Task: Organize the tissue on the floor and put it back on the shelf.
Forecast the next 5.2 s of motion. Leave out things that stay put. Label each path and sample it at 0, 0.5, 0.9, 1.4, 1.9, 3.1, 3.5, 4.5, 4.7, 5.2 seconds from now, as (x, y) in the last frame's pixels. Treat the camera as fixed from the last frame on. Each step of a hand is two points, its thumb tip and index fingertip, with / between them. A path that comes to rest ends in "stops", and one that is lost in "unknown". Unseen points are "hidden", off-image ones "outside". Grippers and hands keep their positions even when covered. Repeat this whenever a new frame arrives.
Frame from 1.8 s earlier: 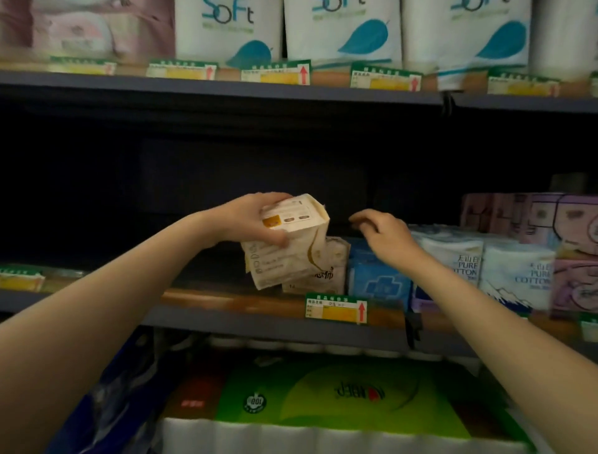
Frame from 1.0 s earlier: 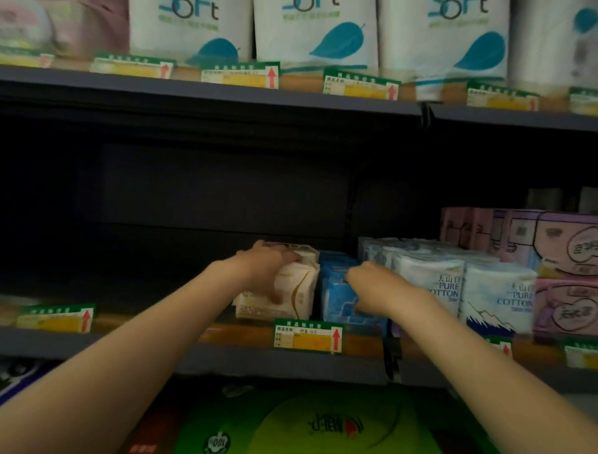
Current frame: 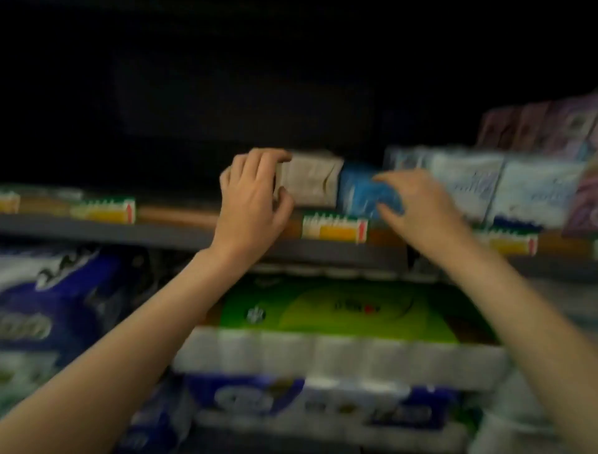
cream tissue pack: hidden outside outside outside outside (387, 120) (312, 118) (312, 120) (309, 119) hidden
cream tissue pack: hidden hidden outside outside outside (312, 187) (310, 188) (311, 186) (311, 187) hidden
left hand: (284, 187)/(285, 153) outside outside outside outside (311, 193)/(330, 157) (307, 187)/(328, 152) (309, 185)/(326, 158) (306, 181)/(317, 152) outside
right hand: (377, 205)/(374, 180) outside outside outside outside (384, 129)/(406, 77) (324, 116)/(329, 83) (328, 136)/(316, 121) (348, 162)/(325, 143) outside

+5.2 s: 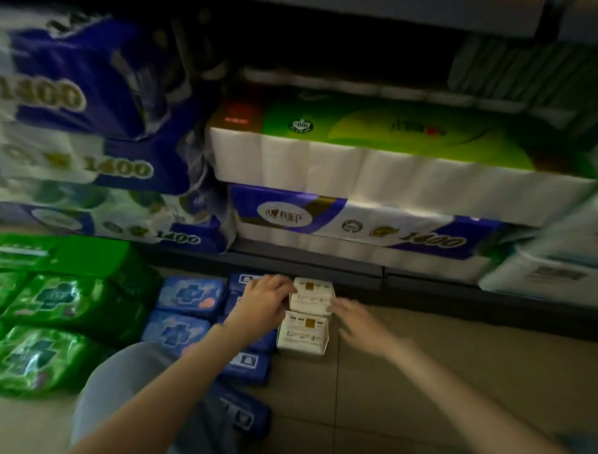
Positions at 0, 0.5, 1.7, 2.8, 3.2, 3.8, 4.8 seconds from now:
cream tissue pack: (303, 333) (296, 338) (363, 348) outside hidden hidden hidden
cream tissue pack: (311, 296) (311, 296) (309, 291) outside outside outside outside
left hand: (287, 298)/(298, 284) (282, 311)/(292, 290) (306, 283)/(308, 267) outside outside outside outside
right hand: (337, 324)/(321, 298) (305, 359)/(305, 319) (373, 355)/(360, 312) outside outside outside outside

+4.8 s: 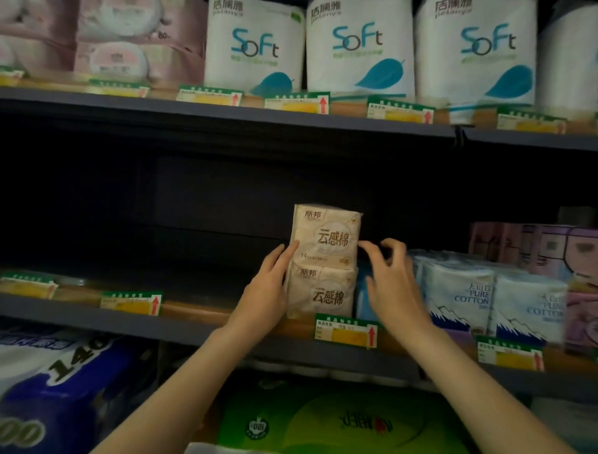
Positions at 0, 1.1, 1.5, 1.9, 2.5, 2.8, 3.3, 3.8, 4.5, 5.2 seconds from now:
dark blue cotton pack: outside outside outside outside outside outside (252, 387) (228, 250) hidden hidden
dark blue cotton pack: outside outside outside outside outside outside outside (124, 267) (212, 270) (242, 263)
left hand: (291, 281)/(296, 233) outside outside outside outside outside (158, 443)/(200, 391) (136, 256)/(146, 233) (203, 258)/(215, 246) (180, 249)/(191, 234)
right hand: (366, 276)/(363, 234) outside outside outside outside outside (262, 369)/(278, 333) (225, 239)/(229, 225) (230, 230)/(237, 221) (258, 262)/(259, 245)

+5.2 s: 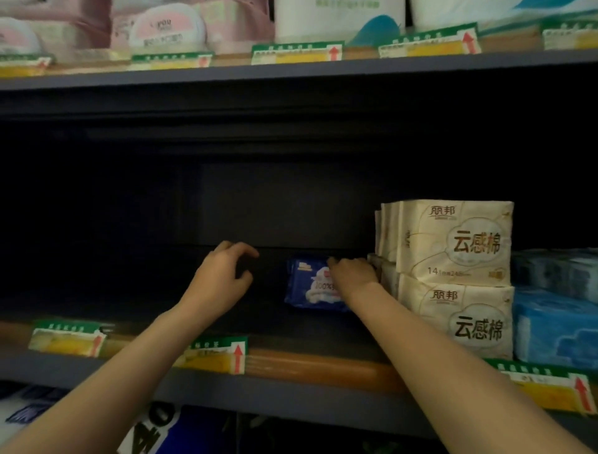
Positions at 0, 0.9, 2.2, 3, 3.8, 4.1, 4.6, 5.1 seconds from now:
dark blue cotton pack: hidden hidden outside hidden (286, 410) (243, 301) (228, 248) (271, 283)
dark blue cotton pack: outside outside outside outside (319, 231) (354, 307) (324, 304) (350, 293)
left hand: (248, 271)/(259, 251) outside outside unknown
right hand: (338, 280)/(333, 258) outside outside outside (342, 260)/(339, 221) (347, 289)/(336, 285) (342, 331)/(323, 267) (356, 240)/(345, 231)

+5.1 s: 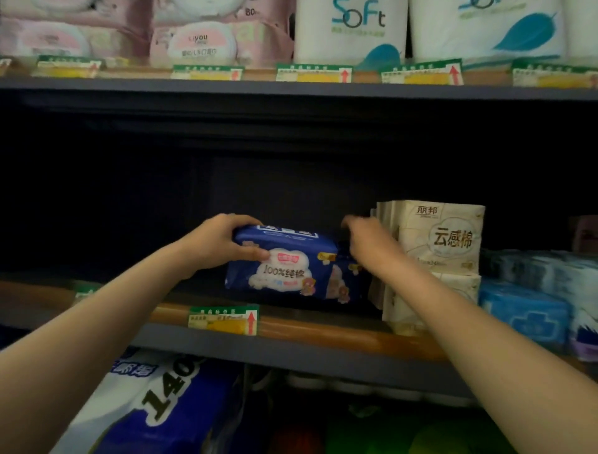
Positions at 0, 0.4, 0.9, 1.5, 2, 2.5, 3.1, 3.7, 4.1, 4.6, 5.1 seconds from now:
dark blue cotton pack: (282, 263) (333, 286) hidden hidden hidden hidden hidden hidden hidden hidden hidden
dark blue cotton pack: hidden hidden hidden hidden outside (337, 262) (337, 288) (342, 271) stops
left hand: (270, 255)/(267, 228) (292, 263)/(286, 231) outside outside outside (274, 288)/(274, 236) (302, 286)/(296, 268) outside outside outside outside
right hand: (353, 233)/(344, 225) (367, 293)/(346, 268) outside unknown

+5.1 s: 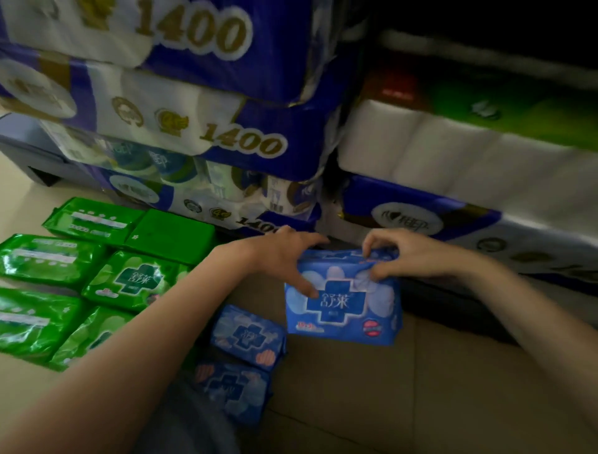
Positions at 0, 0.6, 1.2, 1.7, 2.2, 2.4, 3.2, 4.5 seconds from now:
light blue pack with cross logo: (342, 298) hidden hidden outside outside outside outside hidden

